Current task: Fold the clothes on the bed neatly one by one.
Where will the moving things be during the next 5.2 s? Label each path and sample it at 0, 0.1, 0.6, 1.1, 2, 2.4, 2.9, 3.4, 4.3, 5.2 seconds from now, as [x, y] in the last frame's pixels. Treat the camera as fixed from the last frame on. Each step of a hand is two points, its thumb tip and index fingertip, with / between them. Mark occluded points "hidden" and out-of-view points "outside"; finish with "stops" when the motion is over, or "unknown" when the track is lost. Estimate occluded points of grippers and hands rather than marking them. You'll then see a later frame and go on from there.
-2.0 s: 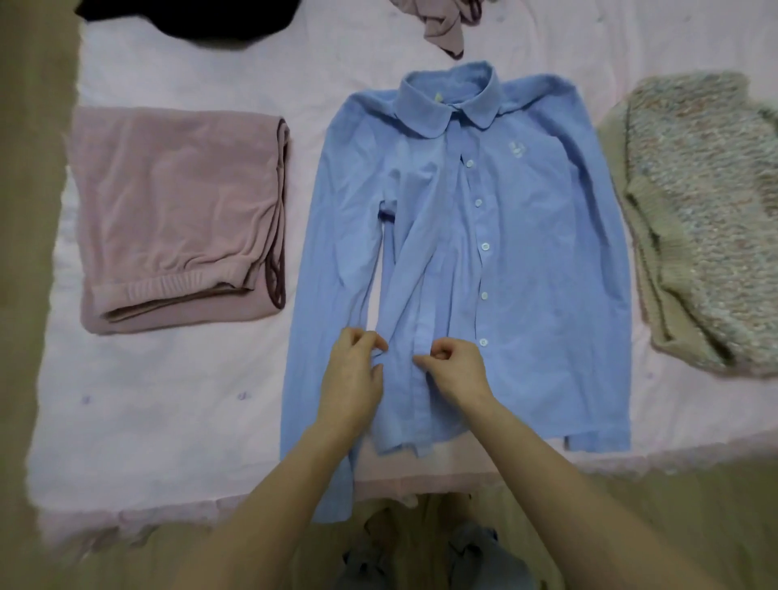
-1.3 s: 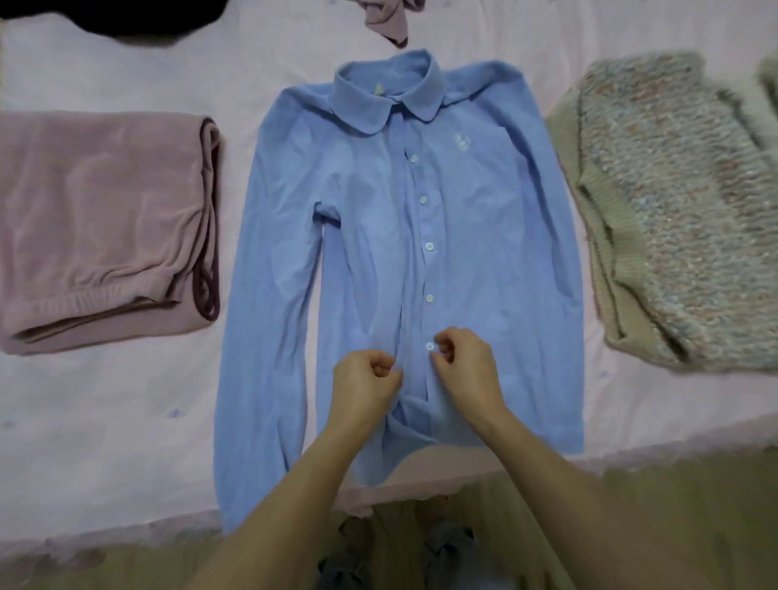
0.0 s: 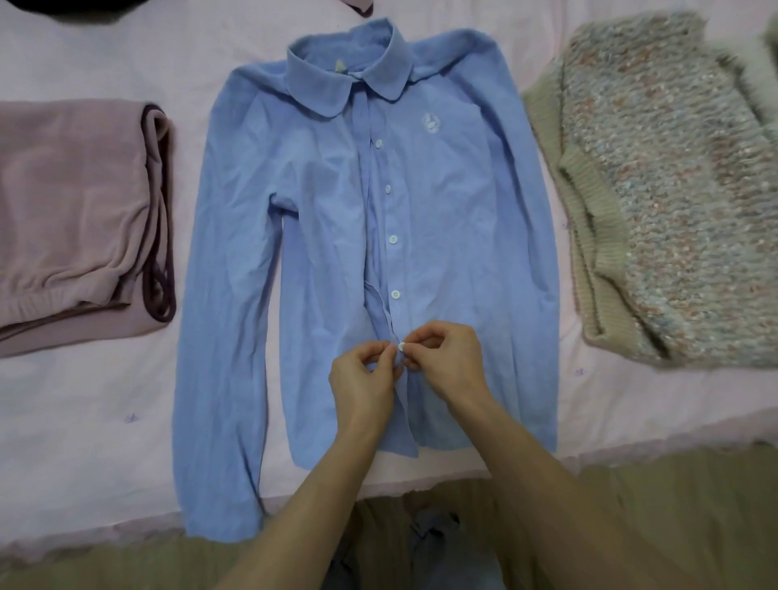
light blue button-up shirt: [383, 243] [384, 244] [384, 247] [383, 250] [381, 249] [381, 249] [386, 257] [382, 268] [324, 464] hidden
left hand: [390, 345]/[393, 347] [389, 346]/[392, 347] [391, 348]/[394, 347] [393, 347]/[393, 347] [385, 340]/[389, 348] [399, 340]/[396, 349] [365, 455]/[345, 383] [277, 427]/[283, 410] outside unknown
right hand: [405, 350]/[404, 346] [405, 349]/[402, 347] [403, 350]/[400, 348] [404, 350]/[399, 348] [402, 335]/[407, 326] [407, 342]/[409, 344] [489, 411]/[478, 376] [494, 412]/[499, 404] outside unknown

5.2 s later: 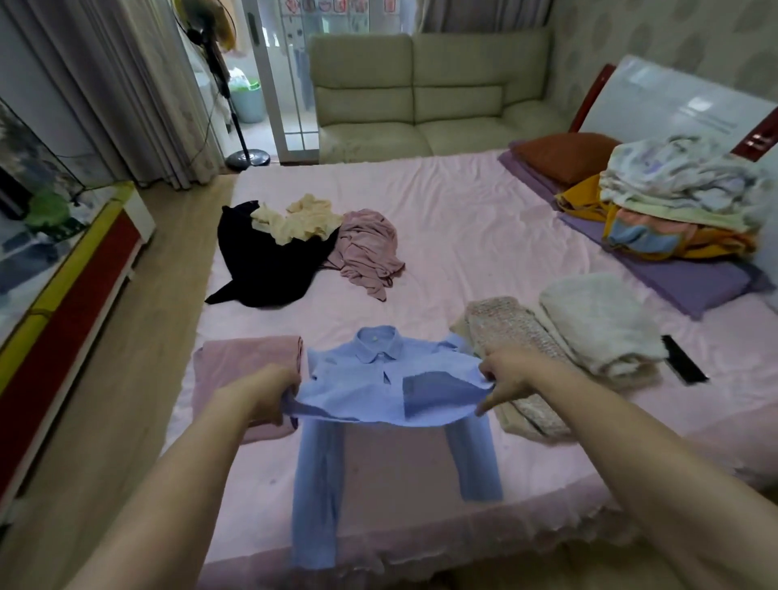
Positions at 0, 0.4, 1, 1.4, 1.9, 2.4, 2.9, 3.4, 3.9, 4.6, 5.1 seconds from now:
light blue button-up shirt: [389, 387] [398, 395] [393, 278] [388, 322] [390, 412] [391, 418] [391, 421] [394, 429] [394, 418] [402, 404] [392, 406]
left hand: [282, 420]/[286, 399] [292, 415]/[290, 414] [319, 208]/[322, 208] [302, 305]/[306, 306] [312, 494]/[317, 490] [388, 542]/[395, 514] [384, 515]/[388, 516] [385, 424]/[391, 424] [441, 382]/[437, 375] [409, 347]/[411, 349] [364, 352]/[358, 348]
right hand: [472, 411]/[501, 384] [494, 384]/[495, 382] [458, 211]/[453, 207] [469, 282]/[463, 278] [470, 468]/[468, 471] [427, 547]/[416, 521] [412, 529]/[415, 528] [445, 420]/[440, 415] [472, 386]/[471, 387] [450, 341]/[446, 337] [403, 349]/[406, 347]

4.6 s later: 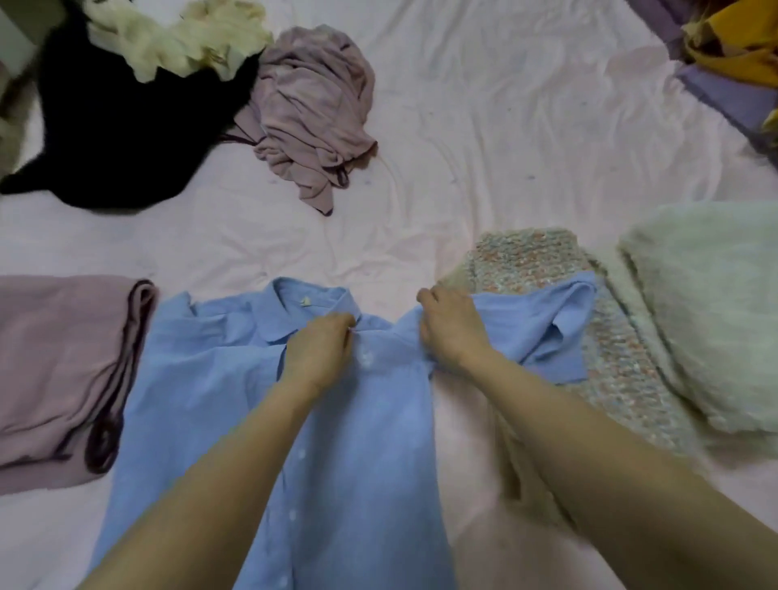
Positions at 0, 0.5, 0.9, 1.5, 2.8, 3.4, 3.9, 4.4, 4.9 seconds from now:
light blue button-up shirt: [306, 453] [307, 424] [303, 377] [299, 390] [297, 415] [290, 421] [292, 422] [296, 407] [307, 396]
left hand: [343, 329]/[350, 330] [273, 314]/[266, 302] [260, 247]/[247, 231] [298, 323]/[287, 316] [304, 425]/[286, 411] [313, 485]/[304, 470] [361, 359]/[357, 326] [399, 398]/[378, 326] [385, 341]/[351, 272]
right hand: [431, 320]/[425, 307] [345, 314]/[352, 309] [329, 247]/[338, 235] [305, 292]/[307, 296] [316, 336]/[311, 341] [304, 356]/[299, 325] [425, 329]/[440, 316] [491, 350]/[487, 347] [388, 281]/[403, 276]

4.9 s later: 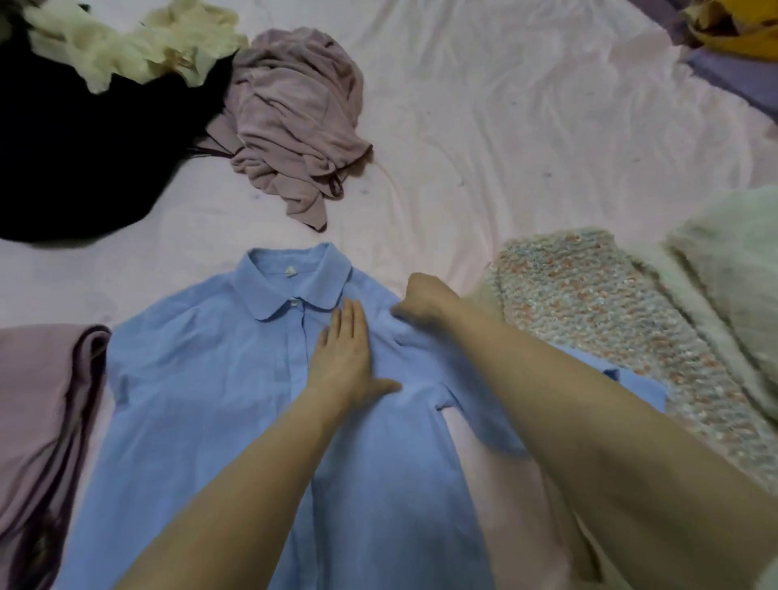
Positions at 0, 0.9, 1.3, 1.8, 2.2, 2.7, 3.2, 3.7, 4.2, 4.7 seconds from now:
light blue button-up shirt: [310, 456] [307, 457] [277, 473] [231, 506] [250, 487] [286, 446] [294, 436] [308, 432] [307, 439] [286, 488]
left hand: [401, 379]/[353, 297] [292, 335]/[294, 326] [91, 450]/[91, 446] outside [52, 383]/[62, 355] [166, 317]/[148, 302] [138, 313]/[147, 284] [250, 254]/[245, 257] [248, 278]/[238, 247] [264, 424]/[265, 369]
right hand: [397, 305]/[412, 296] [367, 308]/[375, 289] [112, 430]/[143, 394] [114, 448]/[160, 379] [134, 383]/[140, 407] [219, 276]/[223, 283] [223, 261]/[224, 260] [336, 251]/[351, 271] [324, 255]/[340, 238] [277, 412]/[283, 376]

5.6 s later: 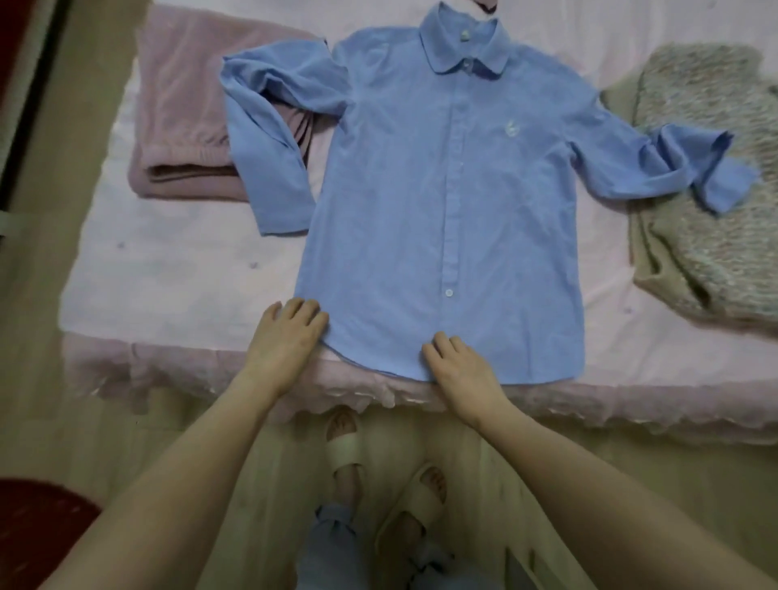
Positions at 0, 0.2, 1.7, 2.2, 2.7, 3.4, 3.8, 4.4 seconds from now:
light blue button-up shirt: [452, 195] [450, 197] [402, 155] [373, 119] [348, 106] [326, 95] [325, 92] [314, 77]
left hand: [307, 339]/[316, 324] [308, 323]/[316, 313] [203, 148]/[192, 153] [4, 82]/[4, 90] [39, 124]/[23, 133] [45, 152]/[39, 147] [54, 122]/[63, 152] outside/[63, 4]
right hand: [457, 405]/[438, 368] [442, 383]/[430, 364] [269, 155]/[267, 153] [129, 144]/[116, 100] [129, 130]/[142, 141] [126, 62]/[132, 78] [132, 90]/[142, 58] outside/[122, 31]

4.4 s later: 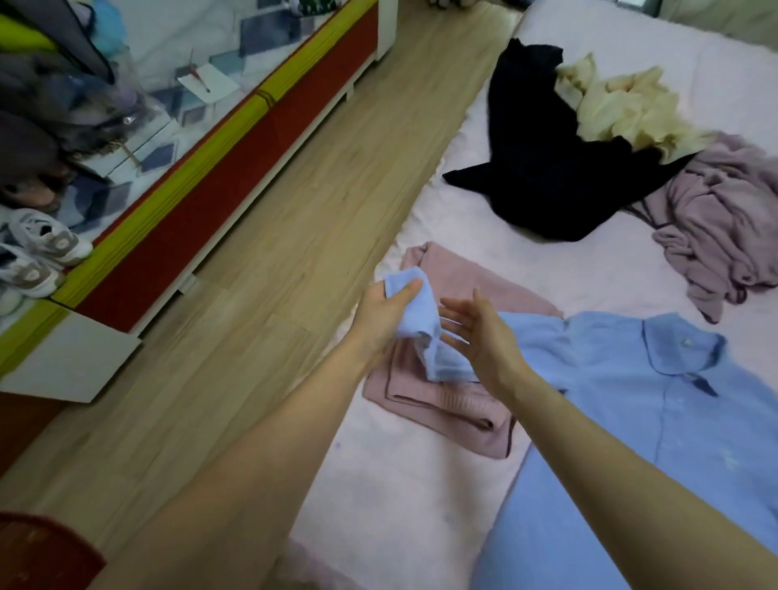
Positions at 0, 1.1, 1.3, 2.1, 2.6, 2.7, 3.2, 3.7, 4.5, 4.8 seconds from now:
light blue button-up shirt: [663, 493] [695, 530] [684, 525] [700, 537] [672, 506] [668, 496] [661, 486] [670, 492] [666, 514] [667, 525]
left hand: [416, 283]/[417, 285] [631, 469]/[651, 443] [624, 474]/[652, 446] [659, 486]/[655, 457] [583, 402]/[575, 401] [565, 398]/[576, 396] [554, 396]/[567, 396] [566, 408]/[568, 412] [649, 566]/[700, 514] [758, 565]/[729, 524]
right hand: [472, 294]/[443, 306] outside outside outside [628, 362]/[628, 363] [609, 337]/[617, 357] [584, 317]/[575, 318] [633, 366]/[627, 355] outside outside

